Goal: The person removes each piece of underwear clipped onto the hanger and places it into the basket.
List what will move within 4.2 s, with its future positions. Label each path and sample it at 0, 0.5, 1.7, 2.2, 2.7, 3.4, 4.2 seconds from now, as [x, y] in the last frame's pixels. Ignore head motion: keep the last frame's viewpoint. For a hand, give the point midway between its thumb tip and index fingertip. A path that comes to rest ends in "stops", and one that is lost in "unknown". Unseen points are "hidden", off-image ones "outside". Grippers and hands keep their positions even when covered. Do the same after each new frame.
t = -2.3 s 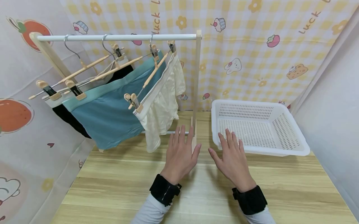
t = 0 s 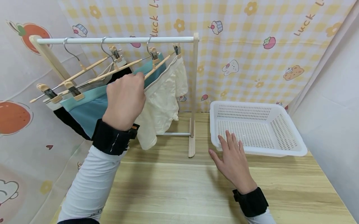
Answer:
cream underwear: [161, 103] [166, 99] [158, 102] [155, 100] [147, 107] [145, 135] [163, 146]
wooden clip hanger: [154, 70] [156, 70] [153, 67] [149, 65] [144, 74] [150, 108] [166, 122]
left hand: [132, 87] [133, 85] [135, 77] [129, 74] [121, 84] [128, 114] [143, 128]

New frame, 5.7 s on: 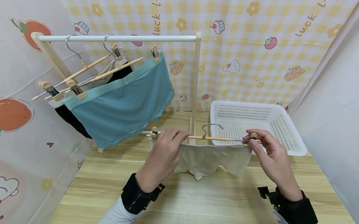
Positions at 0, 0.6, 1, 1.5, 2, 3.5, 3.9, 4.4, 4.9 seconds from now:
cream underwear: [203, 158] [207, 160] [209, 162] [196, 174] [194, 176] [200, 178] [202, 177] [200, 176] [197, 174]
wooden clip hanger: [204, 138] [205, 139] [206, 140] [208, 140] [207, 139] [221, 149] [224, 150] [230, 149] [235, 147]
left hand: [181, 138] [185, 139] [185, 140] [186, 140] [186, 140] [198, 148] [203, 149] [197, 139] [180, 129]
right hand: [248, 137] [255, 140] [257, 142] [259, 142] [257, 141] [217, 147] [220, 151] [227, 149] [229, 146]

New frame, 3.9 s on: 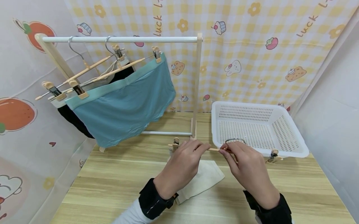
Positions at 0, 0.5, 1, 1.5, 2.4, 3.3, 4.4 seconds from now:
wooden clip hanger: [224, 151] [231, 149] [236, 148] [236, 148] [237, 147] [237, 147] [224, 149]
left hand: [204, 149] [198, 140] [180, 130] [186, 137] [188, 140] [189, 139] [208, 144]
right hand: [220, 151] [227, 150] [230, 147] [231, 148] [231, 148] [232, 147] [222, 150]

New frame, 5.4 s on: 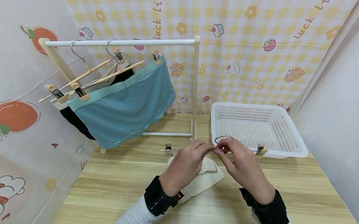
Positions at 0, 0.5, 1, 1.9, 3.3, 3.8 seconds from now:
cream underwear: [202, 178] [202, 178] [202, 178] [189, 182] [200, 165] [225, 146]
wooden clip hanger: [215, 150] [203, 142] [202, 141] [202, 140] [199, 139] [197, 137]
left hand: [210, 150] [198, 143] [197, 143] [197, 143] [194, 141] [193, 139]
right hand: [215, 149] [211, 156] [193, 165] [185, 174] [202, 159] [227, 138]

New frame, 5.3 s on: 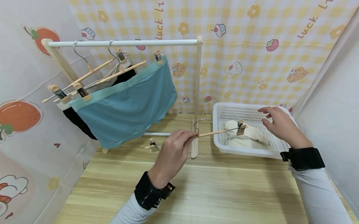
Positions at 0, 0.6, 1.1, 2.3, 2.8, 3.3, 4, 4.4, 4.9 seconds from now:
wooden clip hanger: [197, 136] [179, 122] [158, 111] [155, 67] [165, 65] [177, 72] [180, 72] stops
left hand: [193, 138] [174, 123] [152, 111] [149, 66] [160, 63] [171, 71] [176, 74] [157, 59] [117, 57]
right hand: [260, 115] [256, 125] [259, 138] [261, 143] [257, 145] [252, 145] [248, 148] stops

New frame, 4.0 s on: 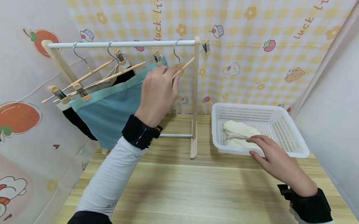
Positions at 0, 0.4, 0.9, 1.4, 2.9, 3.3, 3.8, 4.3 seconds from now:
teal underwear: [122, 106] [122, 106] [122, 106] [122, 106] [125, 110] [124, 114] [139, 125] [153, 136]
wooden clip hanger: [122, 72] [122, 72] [122, 72] [119, 73] [110, 72] [114, 84] [135, 99] [151, 111]
left hand: [174, 74] [155, 59] [116, 58] [114, 70] [103, 72] [104, 84] [123, 100] [141, 113]

